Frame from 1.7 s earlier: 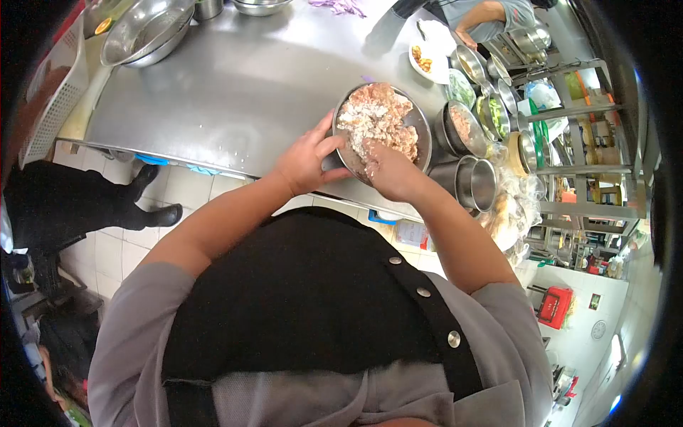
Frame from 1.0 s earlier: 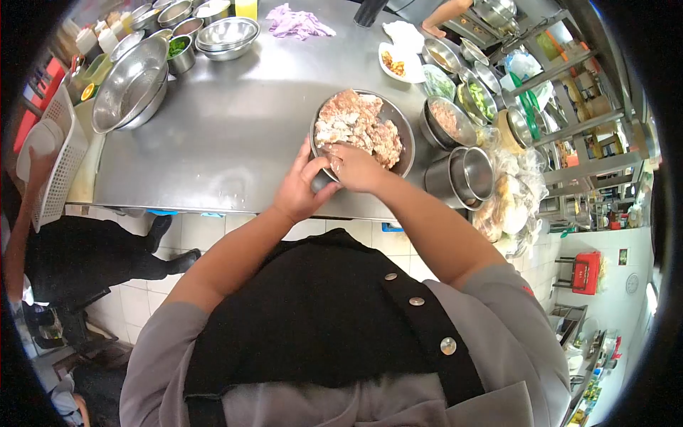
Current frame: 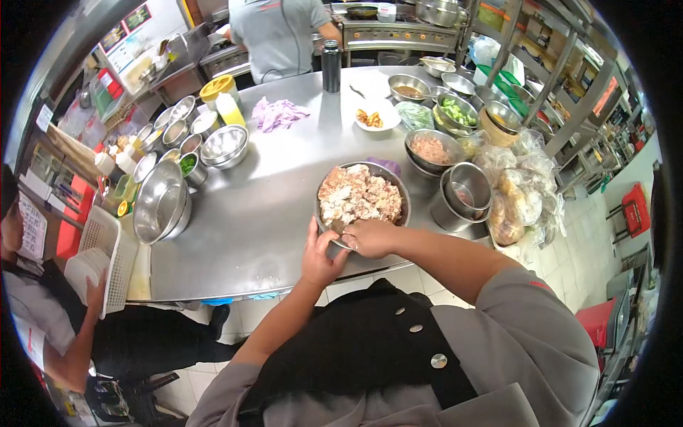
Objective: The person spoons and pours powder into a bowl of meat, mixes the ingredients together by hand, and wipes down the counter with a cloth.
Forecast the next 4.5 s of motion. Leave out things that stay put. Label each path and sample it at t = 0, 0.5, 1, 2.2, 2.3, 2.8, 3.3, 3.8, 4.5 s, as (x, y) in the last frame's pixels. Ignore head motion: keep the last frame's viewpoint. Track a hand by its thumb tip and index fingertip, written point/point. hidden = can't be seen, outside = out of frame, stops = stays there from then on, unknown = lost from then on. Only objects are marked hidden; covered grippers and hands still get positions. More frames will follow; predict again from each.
minced meat mixture: (361, 196) (357, 197) (354, 206) (355, 198) (355, 198) (353, 207) (350, 205) (348, 202) (356, 205)
right hand: (344, 240)/(350, 241) (343, 235)/(355, 236) (356, 188)/(359, 184) (352, 240)/(361, 243) (349, 240)/(360, 244) (355, 188)/(358, 182) (381, 237)/(357, 217) (361, 221)/(352, 207) (372, 200)/(377, 183)

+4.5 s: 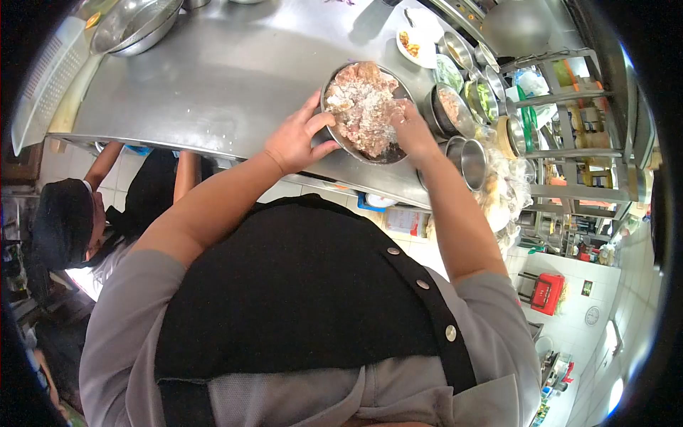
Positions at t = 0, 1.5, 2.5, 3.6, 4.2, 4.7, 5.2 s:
right hand: (387, 113)/(395, 102) (358, 140)/(371, 113) (357, 120)/(364, 105) (389, 69)/(384, 66) (351, 83)/(348, 77) (375, 87)/(378, 75) (356, 110)/(352, 94)

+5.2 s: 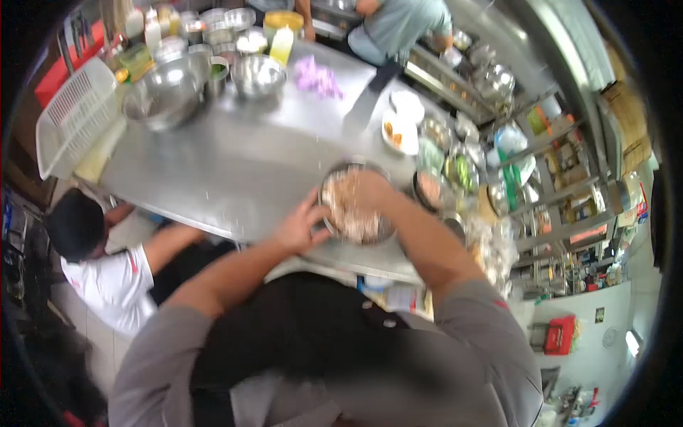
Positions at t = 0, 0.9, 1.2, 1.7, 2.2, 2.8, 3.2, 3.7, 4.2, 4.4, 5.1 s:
right hand: (347, 201)/(344, 186) (356, 202)/(360, 191) (348, 204)/(347, 197) (345, 194)/(344, 185) (341, 218)/(333, 188) (338, 195)/(343, 171) (376, 200)/(388, 178) (390, 208)/(393, 183) (369, 209)/(366, 203) (369, 216)/(363, 213) (358, 200)/(357, 174)

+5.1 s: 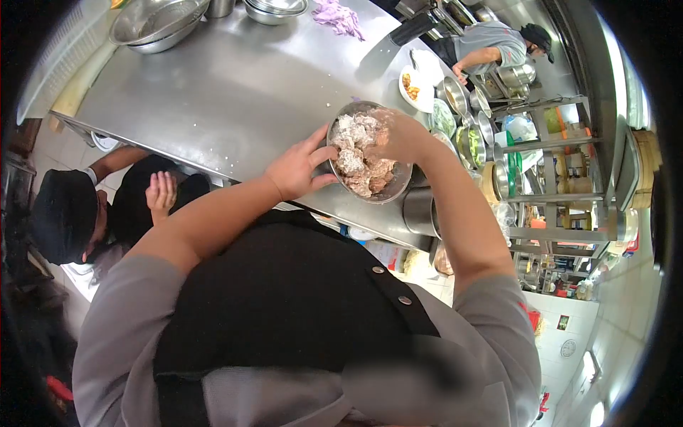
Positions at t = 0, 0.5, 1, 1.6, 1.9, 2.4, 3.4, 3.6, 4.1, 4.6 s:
minced meat mixture: (363, 153) (359, 161) (368, 151) (368, 156) (360, 144) (362, 137) (373, 150) (376, 158) stops
left hand: (333, 180)/(335, 155) (332, 177)/(334, 154) (333, 178)/(336, 154) (333, 178)/(336, 155) (334, 174)/(333, 150) (332, 173)/(332, 148) (326, 169)/(330, 135) (263, 163)/(241, 124) (315, 122)/(306, 86) (320, 91)/(318, 90)
right hand: (369, 150)/(372, 122) (355, 143)/(352, 131) (369, 134)/(377, 107) (390, 176)/(392, 170) (370, 160)/(377, 157) (350, 178)/(339, 129) (348, 151)/(348, 131) (354, 161)/(352, 140) (355, 160)/(351, 142) (354, 158)/(356, 134)

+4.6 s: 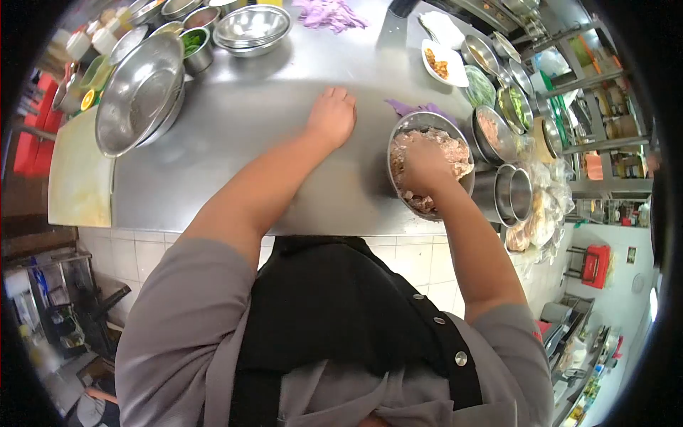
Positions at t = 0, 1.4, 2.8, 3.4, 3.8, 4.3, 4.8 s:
steel mixing bowl: (431, 165) (397, 168) (370, 157) (356, 152) (360, 155) (357, 167) (355, 157)
minced meat mixture: (430, 167) (407, 183) (379, 170) (350, 159) (338, 170) (336, 175) (325, 169)
left hand: (351, 110)/(348, 109) (370, 141)/(364, 130) (329, 150)/(334, 140) (298, 139)/(309, 124) (295, 135)/(307, 121) (293, 136)/(303, 119) (291, 130)/(296, 114)
right hand: (411, 175)/(405, 147) (407, 181)/(408, 157) (385, 172)/(395, 136) (352, 185)/(346, 162) (341, 148)/(353, 108) (312, 185)/(307, 170) (311, 166)/(308, 146)

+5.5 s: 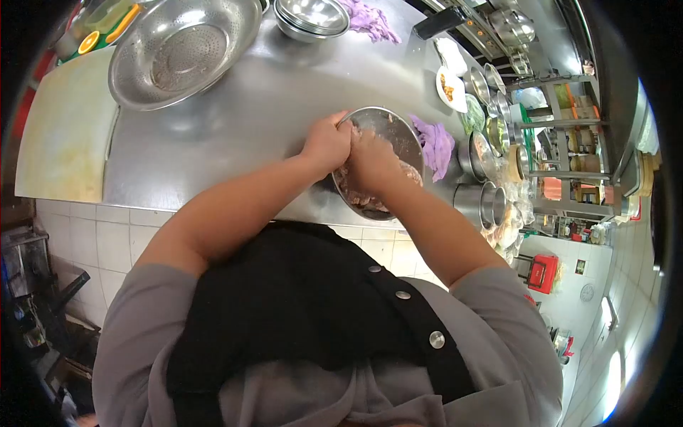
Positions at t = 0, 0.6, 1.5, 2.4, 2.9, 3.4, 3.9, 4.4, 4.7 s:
steel mixing bowl: (377, 163) (380, 161) (380, 163) (379, 159) (377, 156) (376, 157) (380, 152) stops
minced meat mixture: (374, 171) (405, 159) (385, 169) (373, 155) (376, 162) (365, 166) (377, 161) (379, 155) (379, 155)
left hand: (349, 122)/(351, 116) (348, 118)/(352, 110) (347, 122)/(350, 111) (348, 117)/(352, 107) (347, 108)/(349, 107) (352, 109)/(353, 103) (355, 109)/(358, 103) (357, 110)/(361, 103) (349, 124)/(354, 110)
right hand: (357, 176)/(355, 135) (399, 147)/(435, 116) (405, 191)/(402, 150) (378, 179)/(375, 158) (370, 158)/(365, 115) (357, 189)/(352, 156) (402, 183)/(398, 161) (374, 167)/(372, 153) (374, 168)/(372, 143)

